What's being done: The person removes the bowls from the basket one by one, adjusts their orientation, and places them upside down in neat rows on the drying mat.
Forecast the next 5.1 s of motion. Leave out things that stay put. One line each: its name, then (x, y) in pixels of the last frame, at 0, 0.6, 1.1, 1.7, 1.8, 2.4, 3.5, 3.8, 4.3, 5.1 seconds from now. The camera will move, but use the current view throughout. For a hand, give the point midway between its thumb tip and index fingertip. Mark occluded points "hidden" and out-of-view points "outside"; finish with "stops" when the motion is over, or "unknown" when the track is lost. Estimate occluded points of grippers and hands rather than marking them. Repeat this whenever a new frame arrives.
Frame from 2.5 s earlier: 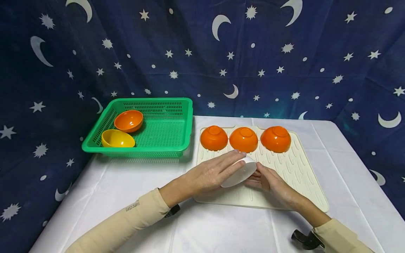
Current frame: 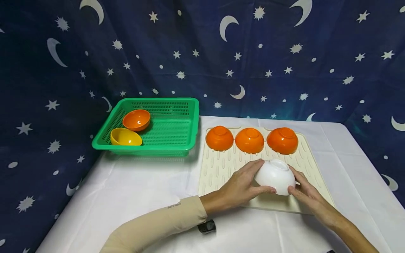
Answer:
white bowl: (275, 177) (290, 176) (294, 176) (296, 174) (296, 174) (296, 171) (292, 171) stops
left hand: (275, 177) (289, 176) (292, 177) (295, 175) (294, 175) (293, 173) (282, 176) (278, 180) (258, 177) (235, 171)
right hand: (290, 175) (302, 173) (304, 173) (306, 171) (305, 170) (306, 169) (322, 166) (319, 171) stops

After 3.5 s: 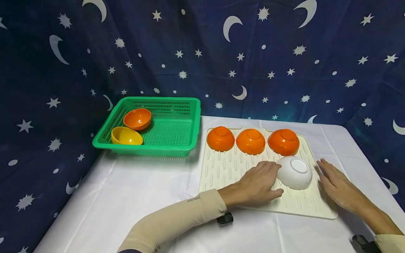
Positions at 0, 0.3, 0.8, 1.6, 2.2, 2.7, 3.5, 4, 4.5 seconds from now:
left hand: (283, 178) (279, 181) (260, 179) (237, 173) (216, 173) (197, 146) (145, 123) (124, 129) unknown
right hand: (323, 168) (320, 173) stops

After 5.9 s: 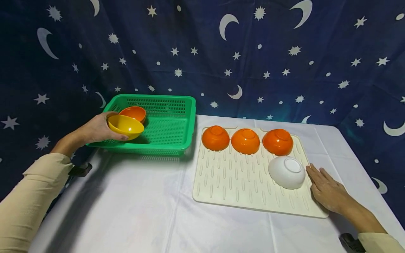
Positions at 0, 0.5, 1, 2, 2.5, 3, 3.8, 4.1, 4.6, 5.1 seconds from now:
yellow bowl: (126, 127) (132, 127) (142, 127) (166, 130) (176, 129) (192, 136) (209, 147) (217, 149) (225, 149) (241, 167)
left hand: (123, 125) (130, 123) (139, 126) (163, 128) (172, 129) (187, 135) (206, 147) (216, 149) (223, 149) (237, 166)
right hand: (313, 175) (313, 175) (313, 175) (313, 176) (313, 175) (314, 174) (313, 175) (318, 169) (297, 158) (263, 160)

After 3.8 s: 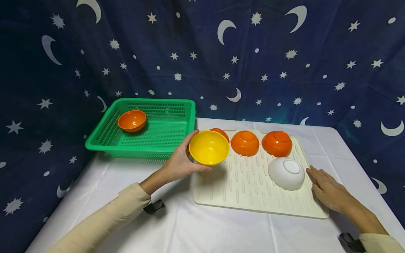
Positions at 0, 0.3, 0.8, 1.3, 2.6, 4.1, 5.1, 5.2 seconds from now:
yellow bowl: (209, 148) (217, 150) (224, 150) (239, 168) (245, 163) (247, 170) stops
left hand: (206, 149) (215, 150) (222, 150) (237, 167) (236, 156) (243, 171) stops
right hand: (313, 176) (317, 170) (296, 158) (262, 161) (263, 156) (259, 170) stops

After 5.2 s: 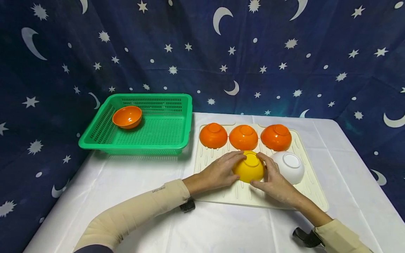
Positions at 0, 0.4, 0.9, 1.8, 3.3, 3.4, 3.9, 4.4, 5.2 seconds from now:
left hand: (244, 168) (240, 166) (230, 175) (198, 174) (178, 149) (173, 143) (153, 125) (131, 119) (128, 117)
right hand: (256, 168) (257, 167) (269, 169) (322, 165) (311, 169) stops

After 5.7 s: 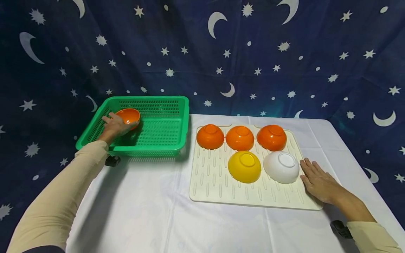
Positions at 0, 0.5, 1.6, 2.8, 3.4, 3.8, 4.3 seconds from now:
orange bowl: (127, 118) (130, 118) (140, 119) (162, 129) (185, 134) (210, 149) (219, 157)
left hand: (123, 117) (125, 121) (139, 118) (161, 130) (184, 136) (210, 150) (218, 161)

